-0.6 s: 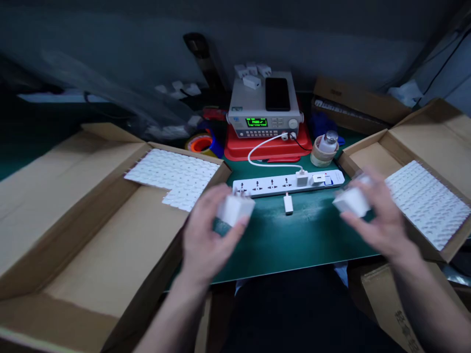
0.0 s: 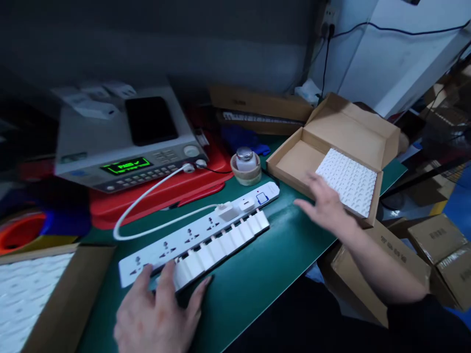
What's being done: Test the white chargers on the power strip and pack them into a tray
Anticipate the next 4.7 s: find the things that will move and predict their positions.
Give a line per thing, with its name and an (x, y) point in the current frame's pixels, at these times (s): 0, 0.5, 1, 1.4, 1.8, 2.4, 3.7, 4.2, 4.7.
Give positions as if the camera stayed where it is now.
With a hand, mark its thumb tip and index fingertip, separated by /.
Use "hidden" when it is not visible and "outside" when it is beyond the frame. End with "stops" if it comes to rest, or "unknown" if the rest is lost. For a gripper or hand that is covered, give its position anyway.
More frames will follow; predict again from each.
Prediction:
bunch of white chargers: (188, 269) (177, 274) stops
bunch of white chargers: hidden (309, 177) (300, 173) (296, 237) (291, 238) (291, 234) hidden (295, 210) (285, 205)
bunch of white chargers: hidden hidden hidden (335, 154) (329, 157) (327, 154) hidden (127, 331) (98, 313)
left hand: (203, 277)/(169, 250) (216, 259)/(202, 231) (234, 266)/(235, 235) (301, 172)/(306, 150) (320, 166)/(334, 148) (320, 174)/(328, 137) unknown
right hand: (293, 201)/(297, 181) (303, 183)/(310, 168) (301, 180)/(305, 163) (303, 253)/(292, 217) (296, 253)/(285, 227) (296, 250)/(288, 225) unknown

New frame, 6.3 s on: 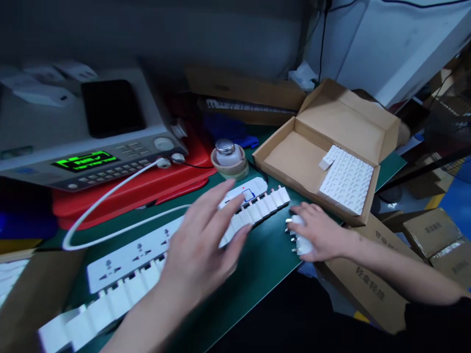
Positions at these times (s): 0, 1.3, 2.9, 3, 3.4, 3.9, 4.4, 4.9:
bunch of white chargers: (302, 235) (301, 228) (274, 249) (258, 266) (245, 254) stops
bunch of white chargers: (329, 158) (329, 159) outside outside (168, 312) (156, 321) stops
bunch of white chargers: hidden hidden hidden hidden hidden hidden (319, 182) (311, 173)
left hand: (245, 225)/(251, 191) (320, 167)/(336, 141) outside/(106, 352) (189, 336)/(143, 326) (173, 319)/(136, 313) (210, 311)/(182, 286) (229, 272)/(220, 248) (222, 280)/(213, 250)
right hand: (300, 258)/(288, 227) (294, 250)/(287, 228) (262, 291)/(256, 255) (245, 291)/(241, 263) (245, 268)/(245, 243) (305, 209)/(307, 189) (315, 188)/(323, 171) (309, 183)/(314, 159)

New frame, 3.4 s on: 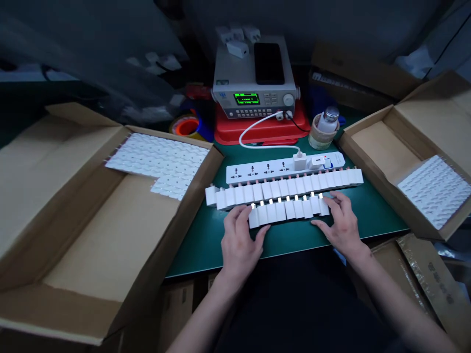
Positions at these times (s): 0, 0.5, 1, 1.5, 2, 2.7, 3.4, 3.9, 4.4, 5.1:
bunch of white chargers: hidden hidden (402, 174) (398, 162) (369, 214) (366, 213) (367, 213) (396, 190) (374, 204) (332, 203)
bunch of white chargers: hidden hidden hidden hidden (445, 159) (425, 163) (217, 244) (162, 216) (201, 218) (237, 220)
left hand: (264, 220)/(253, 203) (291, 227)/(293, 197) (301, 212)/(307, 189) (307, 211)/(315, 185) (390, 164)/(409, 152) (410, 171)/(425, 158) (226, 250)/(205, 225) (194, 231)/(195, 203) unknown
right hand: (313, 215)/(320, 197) (387, 190)/(396, 173) (387, 181)/(402, 168) (384, 174)/(398, 153) (354, 232)/(354, 203) (354, 228)/(354, 204) (364, 227)/(362, 203) (375, 208)/(372, 184) (359, 218)/(367, 195) unknown

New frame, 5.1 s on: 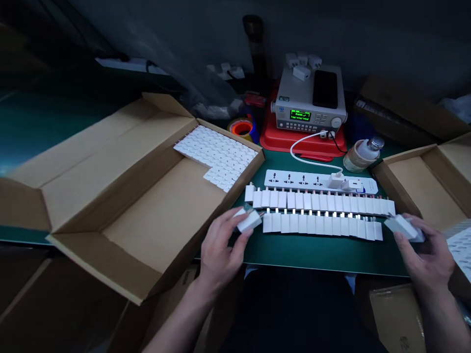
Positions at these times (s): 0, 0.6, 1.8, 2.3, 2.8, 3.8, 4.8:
white test cable: (292, 148) (292, 148) (349, 145) (312, 149) (311, 162) (283, 113) (270, 110)
pair of white chargers: (249, 221) hidden (280, 179) stops
pair of white chargers: (346, 182) (346, 182) (346, 182) (347, 181) (298, 179) (190, 173) hidden
left hand: (249, 226)/(251, 213) (285, 178)/(290, 175) (268, 180)/(283, 164) (337, 185)/(341, 166) (349, 190)/(353, 178) (195, 182)/(193, 168) (275, 179)/(277, 168)

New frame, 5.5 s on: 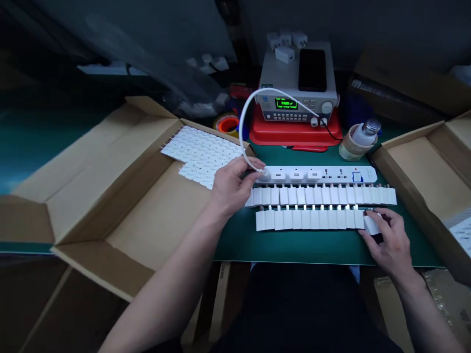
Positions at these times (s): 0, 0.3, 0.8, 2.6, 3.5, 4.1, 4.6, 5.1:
white test cable: (248, 100) (259, 101) (260, 98) (278, 102) (288, 109) (341, 73) (308, 120) (307, 120)
pair of white chargers: (271, 176) (271, 176) (271, 176) (176, 167) hidden hidden hidden hidden
pair of white chargers: (372, 224) (389, 210) (331, 175) hidden hidden hidden (336, 174) (336, 174)
pair of white chargers: hidden hidden hidden hidden (237, 199) (281, 174) (269, 172) (269, 172)
left hand: (261, 173)/(265, 171) (277, 174)/(281, 174) (277, 178)/(279, 168) (178, 176)/(175, 167) (238, 212)/(238, 197) (274, 174)/(285, 174) (268, 174)/(278, 172) (260, 175)/(274, 164)
right hand: (363, 231)/(366, 213) (380, 217)/(388, 202) (333, 178)/(329, 174) (294, 174)/(292, 176) (317, 171)/(316, 175) (335, 164)/(332, 167) (334, 172)/(332, 176) (335, 172)/(332, 177)

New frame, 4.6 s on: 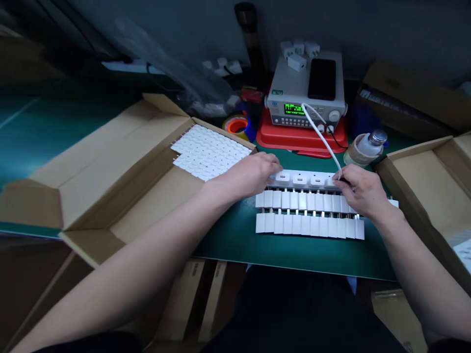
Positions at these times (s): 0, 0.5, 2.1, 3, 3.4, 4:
white test cable: (315, 127) (314, 127) (347, 135) (333, 138) stops
pair of white chargers: (309, 180) (309, 180) (161, 165) hidden hidden hidden
pair of white chargers: hidden hidden (265, 224) (261, 228) (307, 177) (314, 180)
left hand: (271, 177)/(281, 175) (263, 177)/(278, 167) (172, 171)/(163, 165) (261, 236)/(265, 220) (303, 185)/(313, 184) (300, 182)/(314, 172)
right hand: (337, 180)/(335, 183) (338, 180)/(335, 184) (353, 183)/(354, 180) (357, 182)/(353, 184) stops

